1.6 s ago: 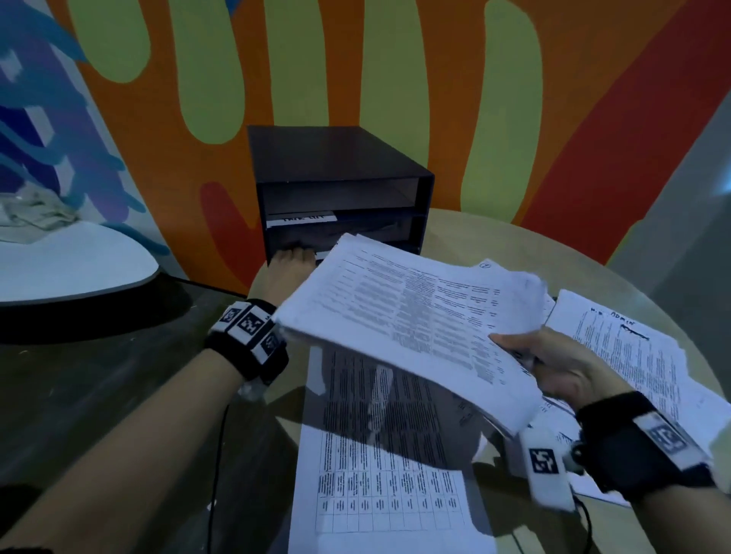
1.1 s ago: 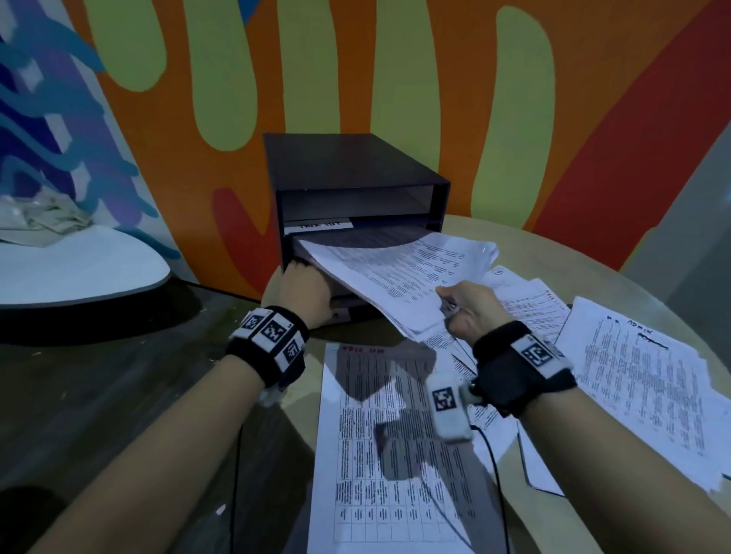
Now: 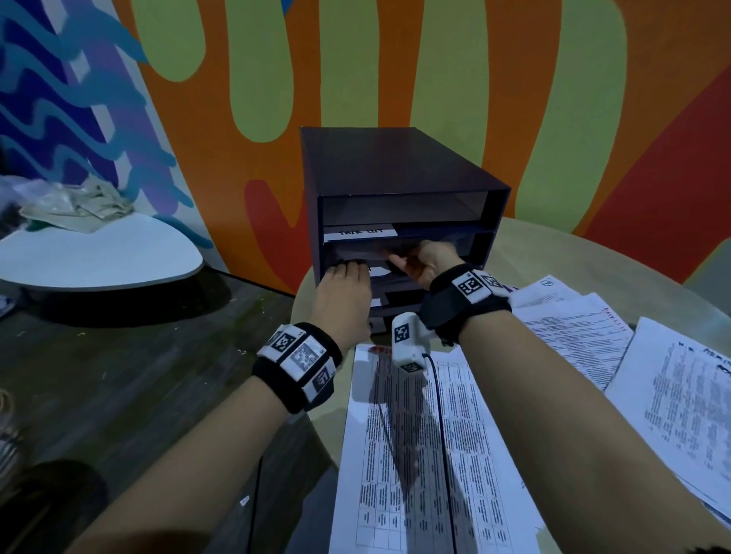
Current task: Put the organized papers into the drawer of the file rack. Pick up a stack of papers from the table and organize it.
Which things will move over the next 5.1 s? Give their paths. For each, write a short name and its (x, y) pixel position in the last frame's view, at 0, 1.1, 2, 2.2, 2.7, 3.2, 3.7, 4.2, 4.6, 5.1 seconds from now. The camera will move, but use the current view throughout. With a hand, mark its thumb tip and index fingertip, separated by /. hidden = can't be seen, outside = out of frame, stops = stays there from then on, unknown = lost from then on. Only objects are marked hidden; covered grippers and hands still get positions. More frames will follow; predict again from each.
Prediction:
stack of task list papers: (432, 445) (436, 448) (656, 453) (680, 471) (672, 476) (675, 472) (720, 351) (670, 414) (686, 473) (682, 473)
left hand: (374, 314)/(361, 273) (401, 358)/(403, 355) (553, 324)/(537, 305) (546, 346)/(523, 304) (546, 347)/(518, 320) (539, 276)/(542, 277) (577, 262)/(572, 272) (581, 351)/(568, 337) (543, 367)/(508, 318) (522, 299)/(524, 300)
right hand: (411, 247)/(409, 245) (541, 412)/(566, 404) outside outside outside outside outside outside outside outside

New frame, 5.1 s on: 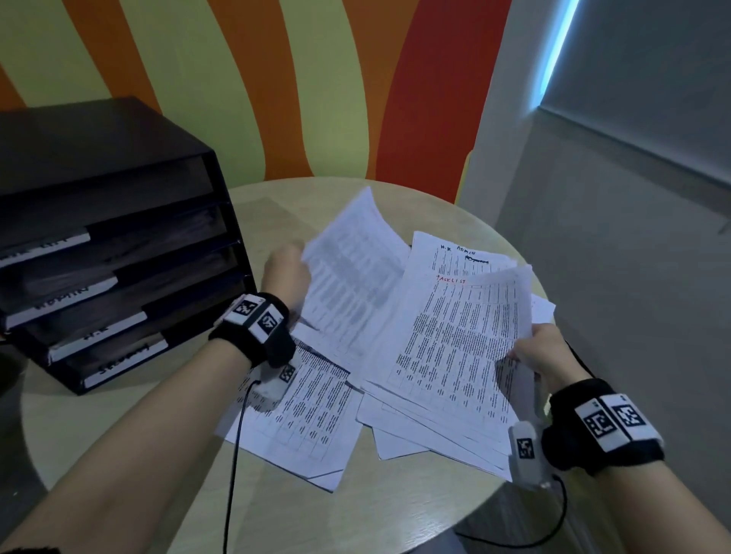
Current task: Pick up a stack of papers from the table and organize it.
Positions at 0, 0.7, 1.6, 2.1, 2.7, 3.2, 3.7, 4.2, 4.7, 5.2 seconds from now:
stack of task list papers: (451, 354) (421, 296) (424, 258) (429, 280) (452, 349) (452, 350) (450, 350) (449, 350) (447, 348) (426, 296)
left hand: (297, 260)/(301, 260) (351, 314)/(346, 298) (381, 240)/(373, 230) (378, 227)/(380, 238) (359, 291)/(346, 282) (351, 284)/(344, 264) (284, 221)/(279, 224) (313, 277)/(307, 265) (295, 225)/(297, 217) (371, 302)/(373, 287)
right hand: (521, 348)/(509, 348) (497, 283)/(483, 295) (521, 221)/(500, 207) (489, 287)/(489, 270) (532, 349)/(529, 346) (531, 347)/(523, 345) (530, 344)/(527, 344) (528, 345)/(520, 345) (529, 346)/(527, 337) (501, 276)/(489, 288)

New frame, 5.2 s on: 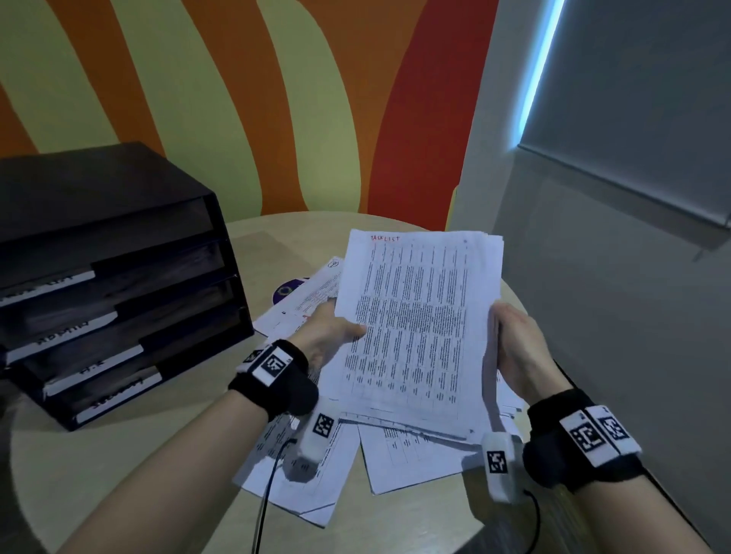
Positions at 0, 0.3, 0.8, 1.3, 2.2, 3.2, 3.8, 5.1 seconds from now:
stack of task list papers: (416, 326) (430, 263) (448, 298) (467, 363) (457, 347) (438, 374) (439, 372) (426, 254)
left hand: (363, 333)/(365, 318) (380, 269)/(369, 266) (366, 306)/(337, 292) (364, 348)/(354, 340) (289, 257)/(296, 252) (305, 356)/(270, 314) (277, 256)/(273, 269) (354, 212)/(357, 202)
right hand: (485, 306)/(475, 318) (488, 270)/(490, 252) (499, 309)/(495, 302) (524, 372)/(518, 358) (485, 350)/(471, 337) (492, 372)/(488, 356) (491, 374)/(489, 358) (465, 265)/(481, 239)

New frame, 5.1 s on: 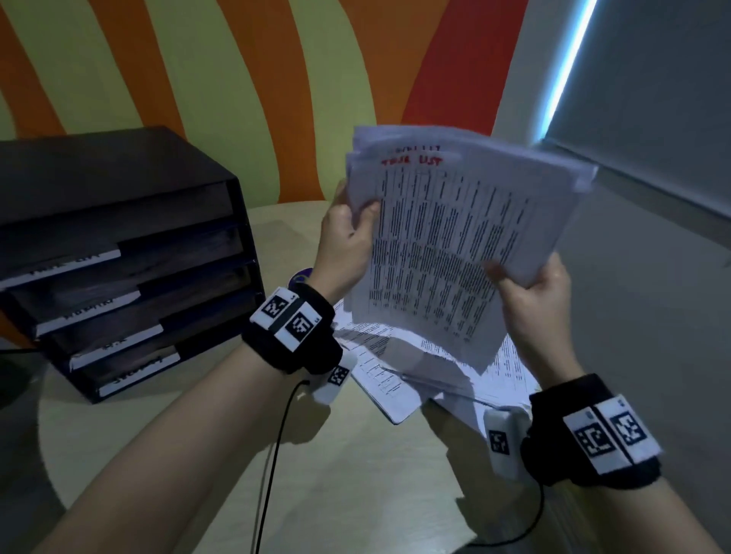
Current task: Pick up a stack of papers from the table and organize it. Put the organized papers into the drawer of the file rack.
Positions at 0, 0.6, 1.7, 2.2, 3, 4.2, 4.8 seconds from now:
stack of task list papers: (448, 246) (445, 337) (435, 356) (415, 333) (412, 233) (311, 252) (284, 310)
left hand: (375, 201)/(379, 190) (331, 292)/(303, 274) (299, 233)/(302, 218) (347, 322)/(347, 314) (362, 228)/(354, 210) (195, 264)/(173, 233) (99, 227)/(60, 193)
right hand: (487, 259)/(506, 232) (496, 354)/(491, 342) (489, 368)/(486, 355) (479, 360)/(471, 349) (468, 255)/(467, 234) (379, 278)/(371, 267) (339, 321)/(338, 317)

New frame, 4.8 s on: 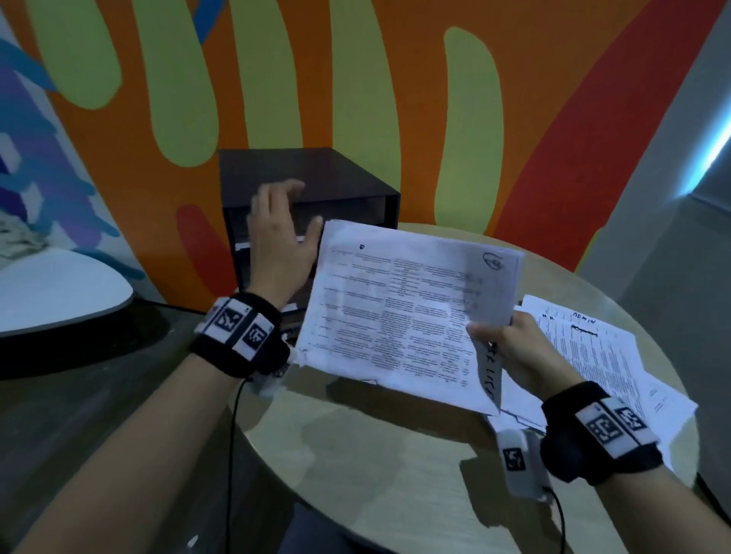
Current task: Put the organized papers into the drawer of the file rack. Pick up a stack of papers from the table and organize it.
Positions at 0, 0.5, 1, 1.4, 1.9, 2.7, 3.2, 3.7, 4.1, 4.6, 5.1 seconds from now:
stack of task list papers: (409, 311) (374, 270) (328, 242) (314, 214) (323, 216) (312, 219) stops
stack of HR papers: (583, 360) (583, 360) (583, 360) (583, 360) (583, 360) (583, 360) (543, 377) (506, 403) (514, 396) (547, 335) (519, 295)
left hand: (317, 215)/(300, 188) (259, 180)/(256, 210) (265, 191)/(262, 212) (266, 196)/(262, 190) (271, 199)/(263, 193) (476, 357)/(460, 312) (439, 385)/(427, 364) (447, 372)/(435, 326) (450, 327)/(453, 325) (494, 322)/(494, 310) (458, 288)/(461, 276)
right hand: (468, 327)/(466, 324) (429, 310)/(419, 295) (341, 259)/(343, 241) (316, 221)/(312, 213) (315, 229)/(316, 233) (587, 384)/(621, 397) (558, 432)/(571, 416) (528, 440)/(547, 409) (533, 394)/(585, 362) (601, 326)/(598, 307) (575, 280)/(625, 248)

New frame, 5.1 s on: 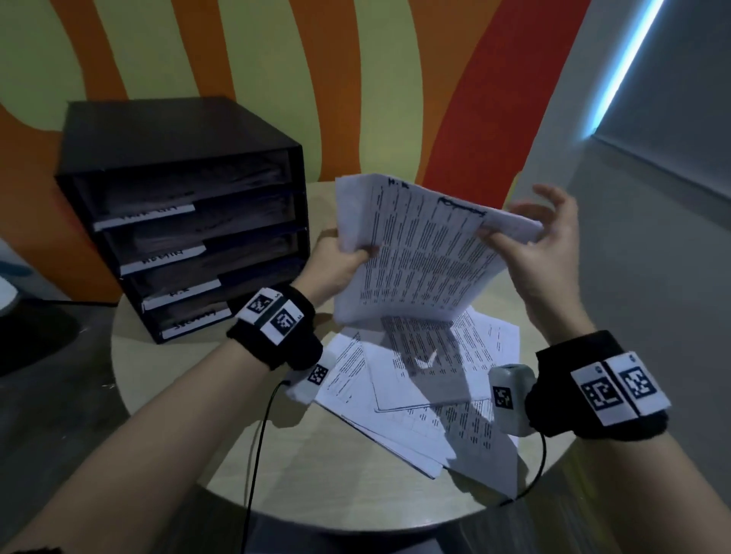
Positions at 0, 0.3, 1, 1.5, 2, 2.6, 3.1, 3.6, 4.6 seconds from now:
stack of HR papers: (423, 251) (412, 240) (321, 291) (280, 284) (215, 276) (187, 268) (224, 257) stops
thin stack of admin papers: (428, 366) (428, 366) (428, 366) (428, 366) (428, 366) (428, 366) (428, 366) (410, 326) (557, 348)
left hand: (375, 248)/(376, 234) (365, 210)/(345, 227) (211, 304)/(187, 273) (196, 328)/(191, 309) (200, 338)/(197, 293) (214, 332)/(187, 289) (223, 297)/(207, 286) (350, 311)/(335, 305) (403, 322)/(375, 303)
right hand: (484, 227)/(529, 189) (446, 231)/(446, 174) (409, 293)/(400, 289) (336, 325)/(350, 309) (255, 294)/(251, 288) (218, 263)/(218, 257) (290, 261)/(288, 262) (441, 324)/(462, 325) (605, 370)/(601, 360)

